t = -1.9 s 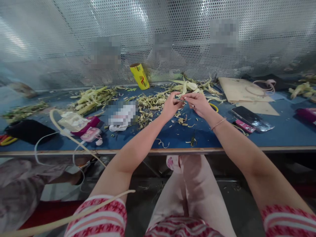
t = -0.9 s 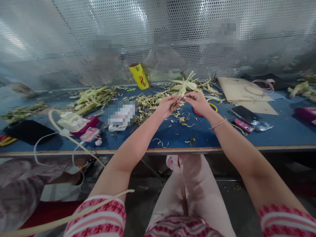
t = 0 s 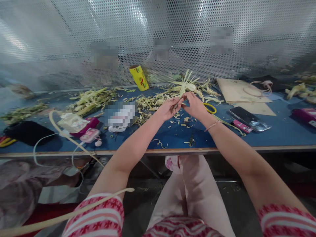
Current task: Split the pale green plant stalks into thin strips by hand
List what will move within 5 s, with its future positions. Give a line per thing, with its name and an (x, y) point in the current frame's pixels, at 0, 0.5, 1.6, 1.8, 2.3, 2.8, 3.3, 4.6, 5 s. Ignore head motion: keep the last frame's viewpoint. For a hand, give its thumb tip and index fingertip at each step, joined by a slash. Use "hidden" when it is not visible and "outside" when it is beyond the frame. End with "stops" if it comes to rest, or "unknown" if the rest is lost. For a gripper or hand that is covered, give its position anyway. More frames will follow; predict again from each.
right hand: (182, 104)/(180, 98) (183, 100)/(182, 97) (185, 100)/(183, 101) (186, 98)/(184, 99) (184, 100)/(183, 101) (184, 100)/(183, 101) (182, 101)/(179, 104) (180, 100)/(180, 102) (180, 99)/(181, 102)

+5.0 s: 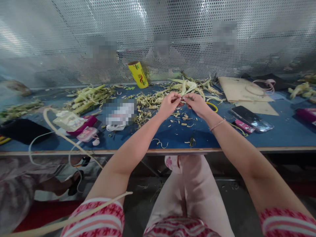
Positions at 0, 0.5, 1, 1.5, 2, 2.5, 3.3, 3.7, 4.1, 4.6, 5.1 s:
pale green split plant stalk: (182, 97) (181, 100) (183, 104) (181, 104) (181, 105) (180, 104) (180, 103) (180, 104) (182, 103) (180, 102) (184, 101)
left hand: (181, 99)/(181, 99) (180, 103)/(180, 104) (178, 107)/(179, 110) (177, 109)/(177, 110) (177, 107)/(177, 107) (174, 106)/(174, 107) (176, 99)/(174, 100) (179, 103)/(176, 103) (178, 106)/(181, 102) (179, 105)/(175, 106) (183, 107)/(177, 110)
right hand: (181, 98)/(182, 100) (182, 101)/(181, 104) (185, 107)/(180, 109) (186, 108)/(182, 108) (182, 112)/(180, 113) (186, 107)/(185, 111) (184, 109)/(184, 112) (184, 109)/(184, 112) (184, 107)/(185, 110) (183, 102)/(189, 109) (184, 97)/(191, 102)

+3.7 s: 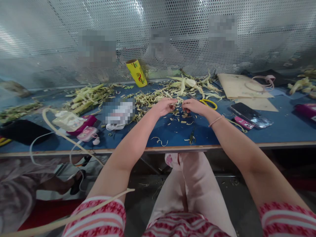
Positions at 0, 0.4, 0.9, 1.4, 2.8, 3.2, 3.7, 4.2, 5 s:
pale green split plant stalk: (180, 101) (181, 101) (180, 100) (183, 99) (183, 101) (184, 101) (187, 98) (181, 99) (182, 100)
left hand: (178, 101)/(175, 101) (177, 104)/(180, 100) (178, 103)/(175, 104) (183, 105)/(176, 108) (184, 105)/(177, 108) (186, 105)/(177, 108) (187, 105)/(181, 109) (182, 99)/(181, 104) (183, 100)/(180, 103)
right hand: (183, 107)/(183, 110) (184, 105)/(184, 108) (182, 100)/(188, 106) (183, 95)/(190, 100) (184, 93)/(190, 97) (184, 93)/(191, 97) (189, 86)/(197, 92) (180, 96)/(187, 104) (181, 101)/(185, 108)

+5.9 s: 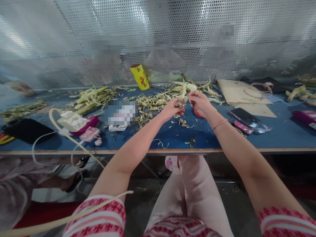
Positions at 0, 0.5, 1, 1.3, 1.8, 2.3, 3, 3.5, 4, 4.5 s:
pale green split plant stalk: (184, 100) (182, 96) (184, 89) (186, 91) (184, 95) (180, 105) (179, 106) (180, 101) stops
left hand: (185, 108)/(184, 104) (179, 101)/(178, 99) (178, 105)/(181, 98) (181, 105)/(180, 101) (181, 105)/(181, 106) (182, 99)/(177, 106) (181, 99)/(176, 106) (179, 97)/(176, 101) (176, 95)/(174, 98) (177, 95)/(174, 99)
right hand: (187, 98)/(189, 96) (189, 97)/(190, 96) (182, 106)/(183, 98) (183, 104)/(183, 104) (185, 105)/(182, 108) (181, 106)/(186, 111) (177, 109)/(181, 112) (181, 100)/(184, 103) (185, 93)/(187, 98) (183, 95)/(186, 100)

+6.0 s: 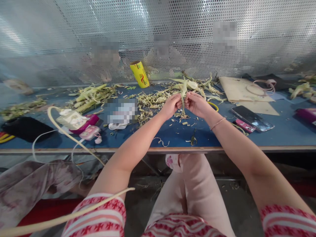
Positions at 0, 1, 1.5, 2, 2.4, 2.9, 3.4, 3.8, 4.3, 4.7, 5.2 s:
left hand: (183, 93)/(180, 101) (179, 98)/(177, 105) (180, 99)/(177, 107) (181, 94)/(174, 103) (175, 92)/(175, 96) (177, 93)/(175, 96) (180, 97)/(179, 101) (185, 103)/(180, 106) (183, 101)/(180, 103) (179, 100)/(179, 100) (180, 102)/(180, 102)
right hand: (185, 93)/(188, 98) (181, 96)/(187, 101) (184, 99)/(187, 103) (187, 92)/(190, 95) (185, 98)/(189, 100) (181, 106)/(186, 110) (182, 109)/(187, 112) (183, 105)/(186, 108) (182, 104)/(184, 106) (182, 104)/(184, 107) (184, 106)/(183, 108)

